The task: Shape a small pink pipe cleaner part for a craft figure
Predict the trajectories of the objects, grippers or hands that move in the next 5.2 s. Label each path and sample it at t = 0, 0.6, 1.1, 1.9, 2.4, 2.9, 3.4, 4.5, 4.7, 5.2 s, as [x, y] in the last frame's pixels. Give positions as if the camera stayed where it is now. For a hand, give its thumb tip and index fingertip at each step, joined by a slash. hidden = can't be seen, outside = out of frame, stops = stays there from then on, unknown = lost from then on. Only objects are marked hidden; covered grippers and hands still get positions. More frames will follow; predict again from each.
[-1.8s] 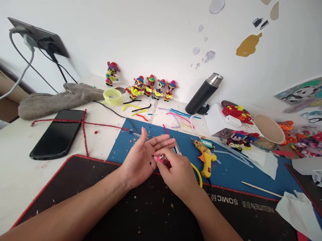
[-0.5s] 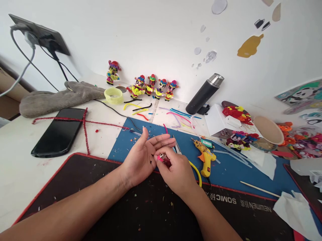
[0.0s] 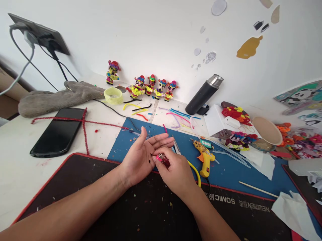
small pink and red pipe cleaner figure head: [162, 158] [161, 158] [161, 157] [162, 157] [161, 158] [171, 153] [174, 151] stops
left hand: [146, 126]/[168, 135] [147, 128]/[169, 137] [148, 128]/[170, 137] [146, 127]/[168, 135] [146, 128]/[169, 137] [150, 129]/[167, 139] [169, 141]/[164, 152] [169, 144]/[163, 152] [170, 144]/[163, 153] [168, 142]/[162, 151]
right hand: [157, 158]/[153, 156] [158, 159]/[154, 158] [157, 159]/[154, 158] [156, 157]/[153, 153] [156, 159]/[153, 157] [164, 151]/[162, 151] [167, 149]/[165, 149] stops

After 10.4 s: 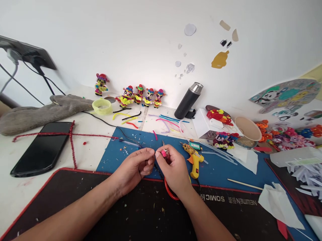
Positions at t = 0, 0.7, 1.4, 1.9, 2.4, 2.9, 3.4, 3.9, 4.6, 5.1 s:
small pink and red pipe cleaner figure head: [165, 153] [156, 160] [152, 164] [155, 161] [151, 165] [151, 165] [152, 164] stops
left hand: [156, 151]/[151, 160] [135, 135]/[155, 142] [135, 135]/[155, 143] [134, 135]/[154, 141] [134, 135]/[153, 141] [137, 136]/[155, 143] [138, 137]/[155, 144] [134, 136]/[154, 142] stops
right hand: [157, 153]/[156, 157] [148, 161]/[148, 164] [146, 166]/[144, 167] [148, 161]/[146, 163] [145, 167]/[142, 164] [145, 168]/[143, 166] [146, 166]/[144, 165] [148, 162]/[146, 162] stops

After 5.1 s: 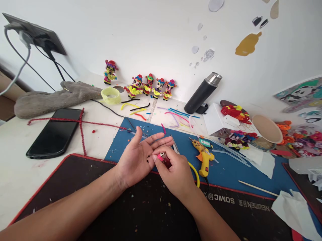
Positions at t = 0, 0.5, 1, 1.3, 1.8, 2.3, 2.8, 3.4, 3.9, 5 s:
small pink and red pipe cleaner figure head: [163, 157] [157, 161] [156, 163] [158, 160] [160, 159] [160, 159] [156, 162] [155, 163] [155, 163] [159, 159]
right hand: [156, 157]/[153, 156] [150, 162]/[147, 159] [152, 164]/[148, 162] [153, 161]/[150, 159] [152, 159]/[151, 158] [154, 161]/[150, 158] [153, 162]/[147, 160] [153, 165]/[146, 160] [153, 164]/[147, 161] [158, 161]/[150, 156]

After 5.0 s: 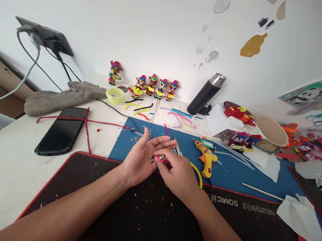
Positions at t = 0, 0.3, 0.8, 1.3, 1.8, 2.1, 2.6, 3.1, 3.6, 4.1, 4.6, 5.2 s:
small pink and red pipe cleaner figure head: [162, 159] [160, 160] [161, 160] [162, 158] [163, 158] [162, 159] [179, 150] [181, 149] [180, 150] [178, 150] [179, 148] [174, 149]
left hand: [149, 128]/[169, 139] [150, 128]/[169, 139] [149, 128]/[169, 139] [150, 129]/[168, 139] [150, 128]/[168, 139] [150, 128]/[169, 139] [158, 132]/[167, 143] [174, 143]/[165, 148] [175, 144]/[166, 148] [173, 143]/[166, 149] [168, 138]/[161, 143] [171, 140]/[164, 146]
right hand: [161, 161]/[153, 155] [160, 162]/[151, 156] [159, 162]/[153, 159] [160, 160]/[154, 157] [161, 160]/[155, 155] [159, 161]/[154, 161] [170, 149]/[168, 149] [173, 147]/[171, 148] [172, 147]/[169, 148] [171, 149]/[168, 149] [171, 145]/[168, 150] [165, 148]/[167, 155]

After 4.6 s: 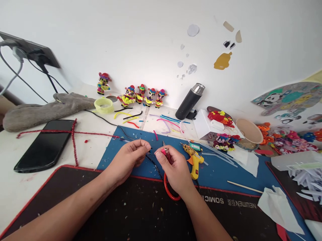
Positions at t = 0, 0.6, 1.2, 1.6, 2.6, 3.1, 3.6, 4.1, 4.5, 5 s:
small pink and red pipe cleaner figure head: [166, 153] [162, 154] [162, 154] [163, 153] [165, 153] [160, 156] [158, 156] [158, 157] [164, 153] [165, 153]
left hand: [154, 144]/[149, 150] [157, 147]/[151, 152] [159, 152]/[153, 154] [160, 152]/[154, 154] [158, 156]/[154, 155] [156, 147]/[151, 150] [157, 149]/[152, 150] [151, 143]/[146, 148] [155, 146]/[150, 152] [158, 149]/[153, 155]
right hand: [157, 151]/[156, 156] [153, 154]/[155, 160] [154, 153]/[156, 160] [155, 152]/[156, 160] [157, 152]/[157, 159] [151, 155]/[155, 163] [150, 155]/[153, 165] [151, 154]/[158, 167] [155, 152]/[157, 156] [157, 151]/[156, 154]

